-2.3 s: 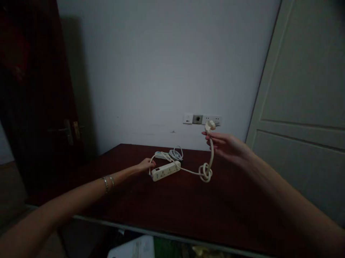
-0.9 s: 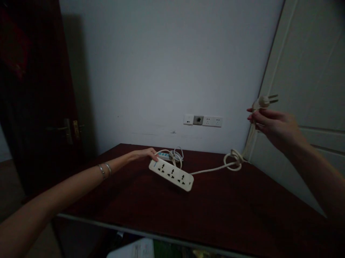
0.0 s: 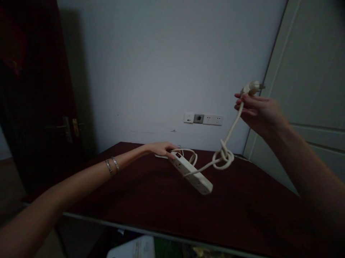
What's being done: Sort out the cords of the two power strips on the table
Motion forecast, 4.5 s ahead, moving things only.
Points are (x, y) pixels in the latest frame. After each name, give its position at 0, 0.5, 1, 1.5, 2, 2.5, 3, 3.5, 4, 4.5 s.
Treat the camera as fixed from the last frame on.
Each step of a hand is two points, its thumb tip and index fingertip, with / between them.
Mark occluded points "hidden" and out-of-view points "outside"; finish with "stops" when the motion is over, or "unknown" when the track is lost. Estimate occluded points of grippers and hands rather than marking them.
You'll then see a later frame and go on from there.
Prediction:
cream power strip with cord: (190, 173) (184, 188) (186, 185) (182, 176) (184, 172) (183, 172) (173, 173) (169, 163) (167, 174) (169, 178)
left hand: (174, 160)/(181, 158) (175, 171)/(184, 169) (173, 164)/(184, 161) (171, 158)/(180, 156) (177, 150)/(183, 149) (181, 143)/(184, 147) (183, 143)/(179, 152) unknown
right hand: (241, 98)/(236, 97) (202, 154)/(198, 155) (195, 174)/(196, 169) (191, 166)/(195, 168) (192, 151)/(189, 142) (189, 146)/(187, 141) (185, 141)/(184, 137) (200, 121)/(198, 120) (200, 127)/(199, 126) (191, 131)/(191, 131)

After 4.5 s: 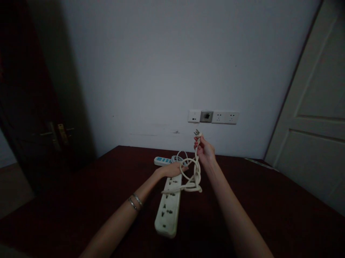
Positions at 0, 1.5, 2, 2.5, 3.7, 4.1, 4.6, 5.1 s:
cream power strip with cord: (170, 203) (173, 201) (181, 201) (183, 198) (191, 200) stops
left hand: (189, 169)/(184, 174) (185, 164)/(186, 167) (187, 168)/(182, 172) (187, 168)/(185, 172) (194, 167)/(190, 168) (188, 162)/(189, 165) (188, 166)/(190, 168) (189, 167)/(191, 170)
right hand: (199, 136)/(198, 137) (192, 150)/(186, 148) (196, 146)/(193, 149) (199, 142)/(199, 149) (196, 168)/(198, 162) (197, 186)/(197, 178) (200, 185)/(202, 176) (203, 184)/(204, 176)

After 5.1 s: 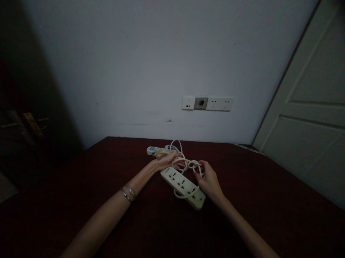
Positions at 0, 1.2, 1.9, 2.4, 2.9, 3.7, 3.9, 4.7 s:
left hand: (182, 156)/(184, 159) (187, 162)/(190, 164) (188, 162)/(186, 165) (186, 158)/(185, 159) (183, 156)/(182, 159) (183, 151)/(181, 155) (180, 150)/(180, 154) (170, 171)/(178, 159)
right hand: (196, 172)/(197, 164) (191, 172)/(190, 158) (182, 156)/(182, 161) (187, 157)/(187, 159) (189, 159)/(186, 156) (186, 161)/(185, 162) (186, 157)/(187, 160) (184, 148)/(182, 151)

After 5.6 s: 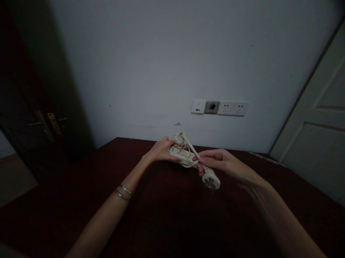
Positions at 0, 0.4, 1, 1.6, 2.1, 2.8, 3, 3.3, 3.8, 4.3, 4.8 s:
cream power strip with cord: (183, 153) (175, 139) (201, 149) (194, 145) (193, 146) (196, 160) (197, 161) (198, 159) (196, 157) (188, 158) (156, 136)
left hand: (179, 161)/(178, 148) (166, 144)/(161, 134) (180, 153)/(175, 142) (182, 145)/(176, 149) (185, 150)/(173, 144) (184, 161)/(176, 149) (185, 163)/(177, 150) (186, 162)/(178, 147) (184, 158)/(179, 140) (175, 148)/(177, 148) (145, 136)/(147, 134)
right hand: (198, 161)/(194, 165) (188, 171)/(191, 178) (213, 157)/(206, 151) (206, 156)/(204, 158) (199, 163)/(197, 166) (211, 160)/(212, 161) (210, 157)/(209, 156) (211, 149)/(204, 153) (209, 148)/(208, 154) (201, 152)/(198, 154) (209, 159)/(207, 161)

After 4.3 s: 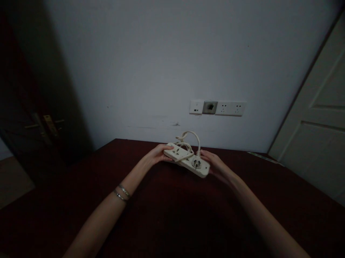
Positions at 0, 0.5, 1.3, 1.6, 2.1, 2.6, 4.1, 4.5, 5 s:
cream power strip with cord: (187, 159) (154, 137) (151, 147) stops
white power strip with blue sockets and grey cord: (158, 154) (158, 154) (158, 154) (158, 154) (158, 154) (164, 155) (179, 174) (178, 179) (171, 184)
left hand: (173, 149)/(176, 149) (143, 137)/(145, 135) (145, 146)/(143, 145) (148, 146)/(147, 145) (144, 143)/(137, 139) (165, 163)/(168, 151) (182, 183)/(178, 171) (183, 184)/(177, 175) (182, 173)/(194, 162)
right hand: (199, 152)/(196, 155) (208, 160)/(206, 161) (208, 166)/(207, 166) (208, 166)/(207, 166) (208, 166)/(207, 166) (202, 167)/(202, 167) (198, 169)/(197, 167) (198, 170)/(196, 166) (195, 177)/(191, 173)

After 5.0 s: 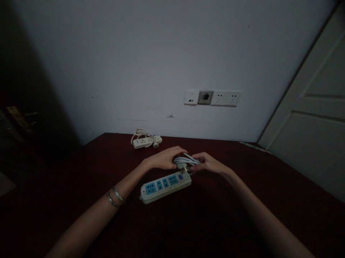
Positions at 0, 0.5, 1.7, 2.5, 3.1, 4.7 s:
left hand: (177, 167)/(189, 155) (175, 162)/(181, 160) (178, 164)/(184, 156) (177, 176)/(182, 154) (175, 163)/(174, 164) (165, 147)/(169, 143)
right hand: (191, 170)/(186, 166) (192, 161)/(188, 165) (200, 153)/(198, 155) (201, 149)/(198, 148) (213, 135)/(213, 135) unknown

